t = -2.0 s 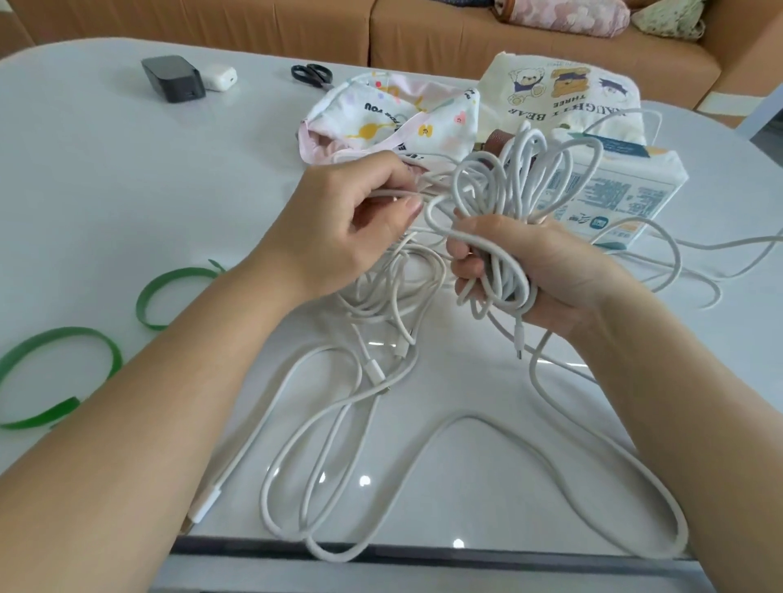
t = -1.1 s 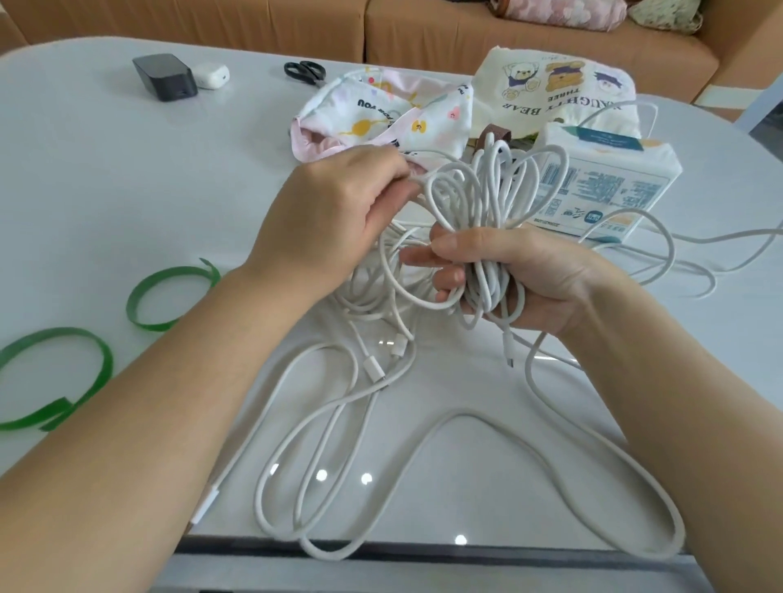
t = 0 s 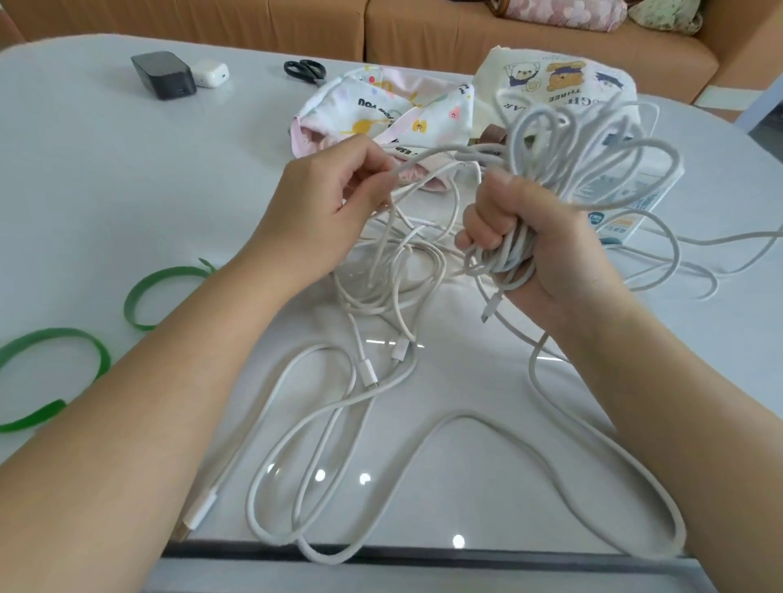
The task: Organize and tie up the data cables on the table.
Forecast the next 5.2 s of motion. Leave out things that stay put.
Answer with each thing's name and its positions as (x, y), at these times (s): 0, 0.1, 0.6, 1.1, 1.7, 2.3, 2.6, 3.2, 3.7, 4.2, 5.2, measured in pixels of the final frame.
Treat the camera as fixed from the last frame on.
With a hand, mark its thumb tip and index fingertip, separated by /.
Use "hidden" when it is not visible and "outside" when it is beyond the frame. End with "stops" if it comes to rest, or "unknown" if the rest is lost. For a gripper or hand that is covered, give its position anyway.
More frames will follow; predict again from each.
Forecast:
long coiled white data cable: (538, 183) (552, 176) (505, 188) (510, 186) (548, 178) (547, 192) (536, 187) (532, 188) (478, 226) (497, 209) (442, 205)
left hand: (395, 171)/(394, 182) (385, 172)/(387, 184) (431, 197)/(413, 216) (447, 215)/(424, 228) (415, 196)/(403, 202) (399, 252)/(392, 241) (394, 263)/(392, 252) (411, 212)/(396, 225) (403, 190)/(392, 206) (407, 208)/(398, 216) (432, 168)/(422, 136)
right hand: (480, 181)/(509, 215) (490, 171)/(517, 207) (444, 198)/(442, 194) (444, 195)/(434, 195) (504, 175)/(532, 188) (513, 218)/(516, 206) (514, 211)/(511, 207) (490, 207)/(499, 205) (439, 274)/(433, 285) (447, 229)/(440, 239) (436, 242)/(454, 212)

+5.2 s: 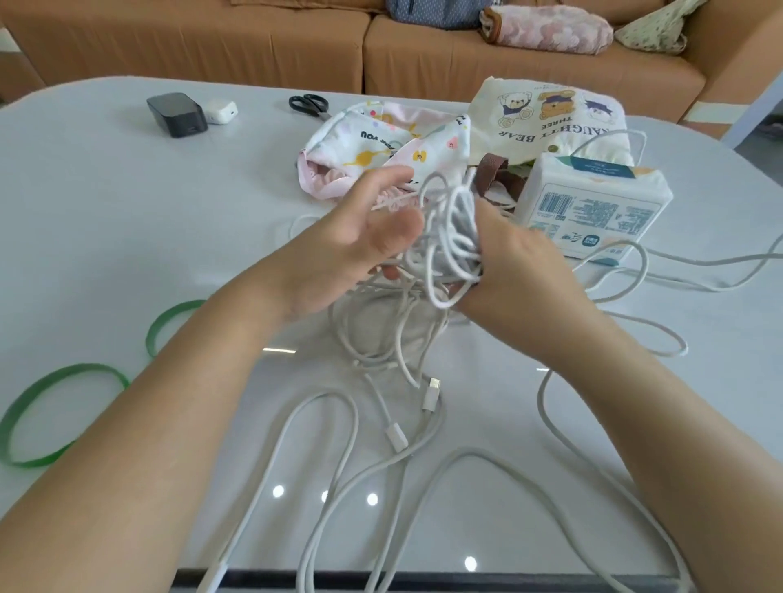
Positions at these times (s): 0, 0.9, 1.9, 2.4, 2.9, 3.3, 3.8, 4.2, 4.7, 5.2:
long coiled white data cable: (445, 238) (434, 252) (412, 262) (425, 258) (533, 198) (529, 174) (504, 144) (468, 152) (489, 146) (505, 129)
tangled white charging cable: (389, 342) (389, 342) (389, 342) (389, 342) (389, 342) (389, 342) (398, 282) (398, 281) (418, 307) (435, 322)
left hand: (436, 215)/(424, 175) (439, 288)/(443, 187) (437, 262)/(395, 252) (437, 248)/(426, 230) (401, 224)/(401, 227) (383, 188)/(388, 186) (376, 132)/(389, 142) (386, 133)/(383, 141) (397, 179)/(404, 185) (425, 220)/(429, 216)
right hand: (440, 271)/(456, 243) (436, 280)/(473, 280) (453, 301)/(463, 283) (463, 294)/(472, 275) (486, 229)/(506, 257) (473, 211)/(489, 230) (432, 189)/(432, 176) (411, 203)/(408, 186) (424, 188)/(436, 196) (433, 170)/(451, 171)

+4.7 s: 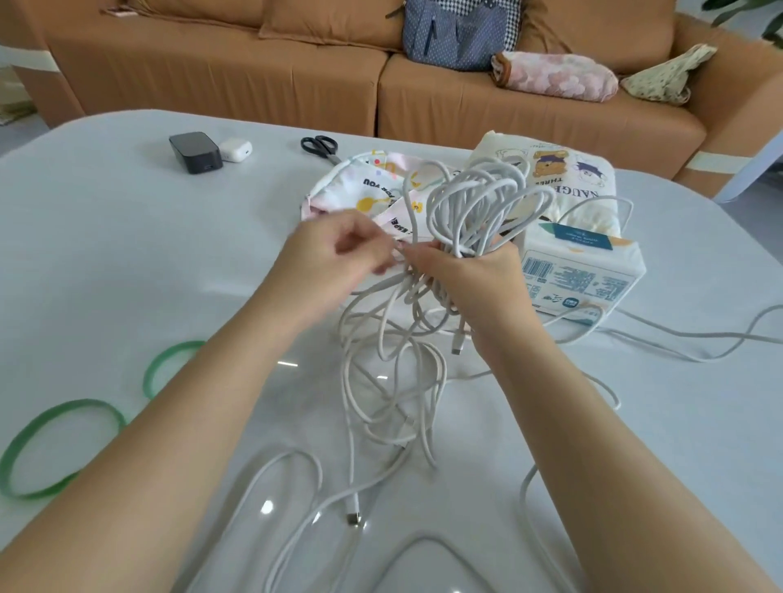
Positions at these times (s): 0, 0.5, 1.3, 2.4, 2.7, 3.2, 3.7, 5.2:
long coiled white data cable: (471, 220) (484, 208) (516, 237) (467, 304) (519, 267) (574, 247) (526, 262) (513, 277)
tangled white charging cable: (391, 373) (410, 381) (400, 371) (372, 413) (372, 413) (372, 413) (372, 425) (396, 313)
left hand: (386, 243)/(392, 250) (411, 279)/(414, 278) (356, 286)/(376, 285) (389, 280)/(372, 266) (385, 292)/(370, 280) (362, 264)/(355, 273) (402, 370)/(368, 347) (438, 410)/(420, 368)
right hand: (410, 253)/(422, 259) (418, 239)/(433, 243) (459, 260)/(476, 258) (437, 346)/(427, 350) (472, 291)/(490, 300) (515, 251)/(539, 278) (470, 274)/(475, 279) (457, 297)/(468, 306)

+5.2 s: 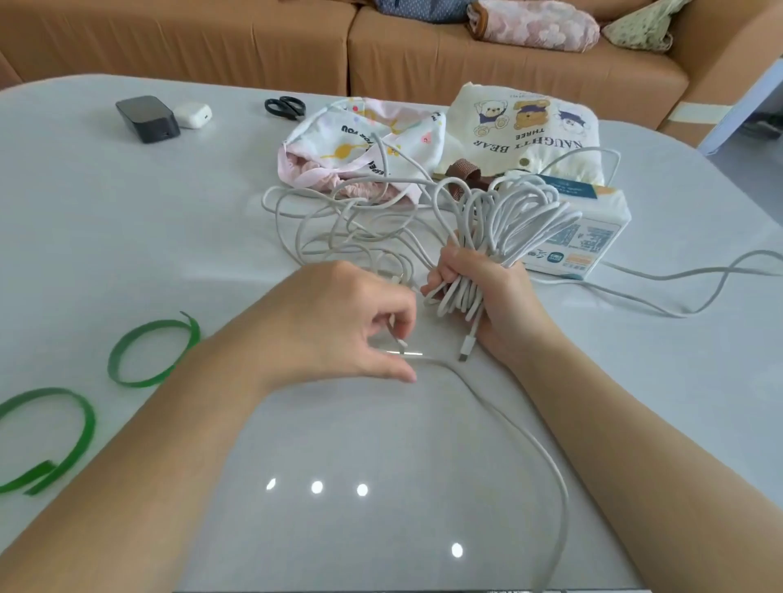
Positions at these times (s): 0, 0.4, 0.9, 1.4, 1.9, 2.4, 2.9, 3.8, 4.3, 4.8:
long coiled white data cable: (495, 232) (481, 242) (498, 224) (517, 210) (507, 224) (497, 230) (494, 235) (484, 237) (502, 229) (508, 227)
tangled white charging cable: (373, 275) (347, 254) (356, 281) stops
left hand: (423, 374)/(403, 333) (375, 287)/(355, 295) (414, 296)/(389, 313) (393, 315)/(384, 318) (348, 248)/(344, 248) (316, 206)/(325, 167) (307, 236)/(356, 236) (338, 218)/(353, 190) (432, 380)/(374, 338) (362, 274)/(352, 286)
right hand: (438, 257)/(450, 266) (437, 273)/(451, 286) (447, 232)/(460, 244) (467, 214)/(481, 225) (461, 249)/(477, 250) (450, 266)/(449, 267) (447, 271)/(421, 275) (436, 272)/(417, 269) (448, 255)/(445, 255) (462, 250)/(464, 260)

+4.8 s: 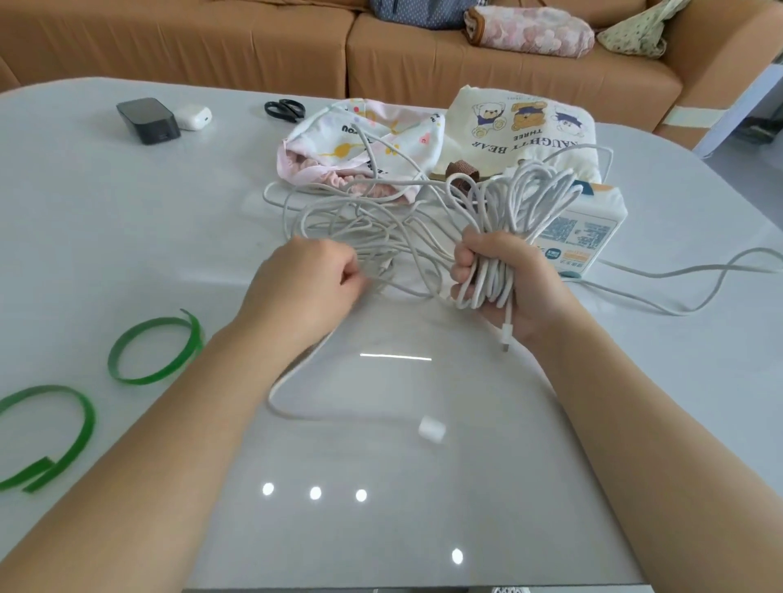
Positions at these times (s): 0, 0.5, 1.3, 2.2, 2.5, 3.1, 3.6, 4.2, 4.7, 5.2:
long coiled white data cable: (508, 224) (509, 212) (528, 215) (524, 169) (489, 191) (540, 165) (522, 192) (496, 197) (457, 230) (502, 196)
tangled white charging cable: (365, 254) (365, 254) (381, 261) (371, 263) (387, 275) (373, 280) (383, 278) (364, 295) stops
left hand: (362, 272)/(353, 283) (377, 243)/(386, 213) (371, 222)/(373, 200) (355, 206)/(356, 216) (383, 229)/(378, 237) (364, 224)/(363, 225) (365, 235)/(374, 229) (323, 197)/(351, 189) (396, 183)/(408, 197) (339, 231)/(324, 220)
right hand: (462, 246)/(464, 256) (460, 247)/(457, 254) (466, 262)/(480, 272) (443, 200)/(460, 207) (417, 220)/(427, 212) (481, 171)/(511, 177) (475, 197)/(485, 202) (440, 232)/(427, 208) (409, 271)/(419, 280) (446, 213)/(477, 228)

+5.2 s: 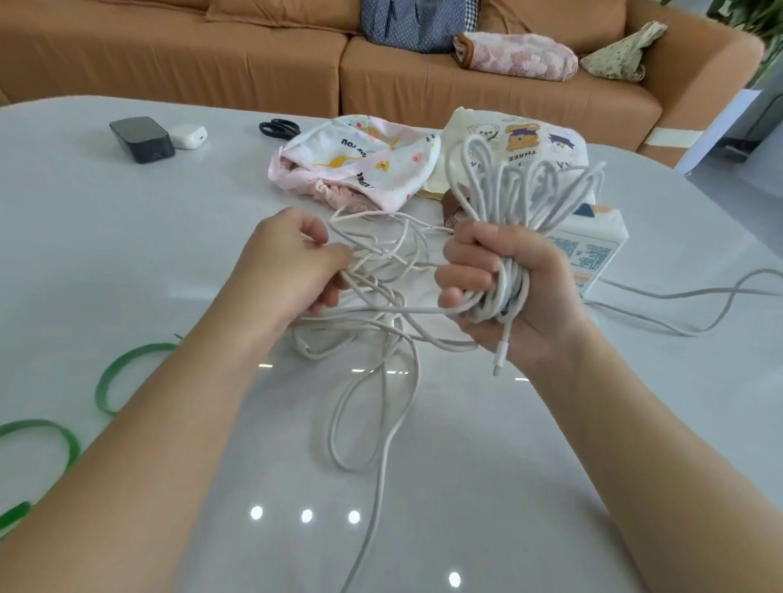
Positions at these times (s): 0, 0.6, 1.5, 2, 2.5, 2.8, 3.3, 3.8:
long coiled white data cable: (511, 220) (469, 251) (515, 155) (481, 148) outside (562, 88) (491, 202) (509, 211)
tangled white charging cable: (367, 318) (367, 318) (380, 314) (384, 308) (389, 307) (385, 299) (376, 291) (369, 270)
left hand: (341, 252)/(325, 242) (382, 229)/(381, 201) (384, 246)/(382, 239) (374, 259)/(365, 265) (377, 247)/(375, 256) (368, 219)/(367, 232) (373, 257)/(381, 232) (380, 218)/(375, 204)
right hand: (454, 237)/(485, 252) (433, 289)/(428, 291) (448, 204)/(453, 204) (406, 209)/(416, 195) (477, 43)/(495, 55) (481, 133)/(486, 139) (444, 244)/(449, 245) (452, 229)/(454, 230)

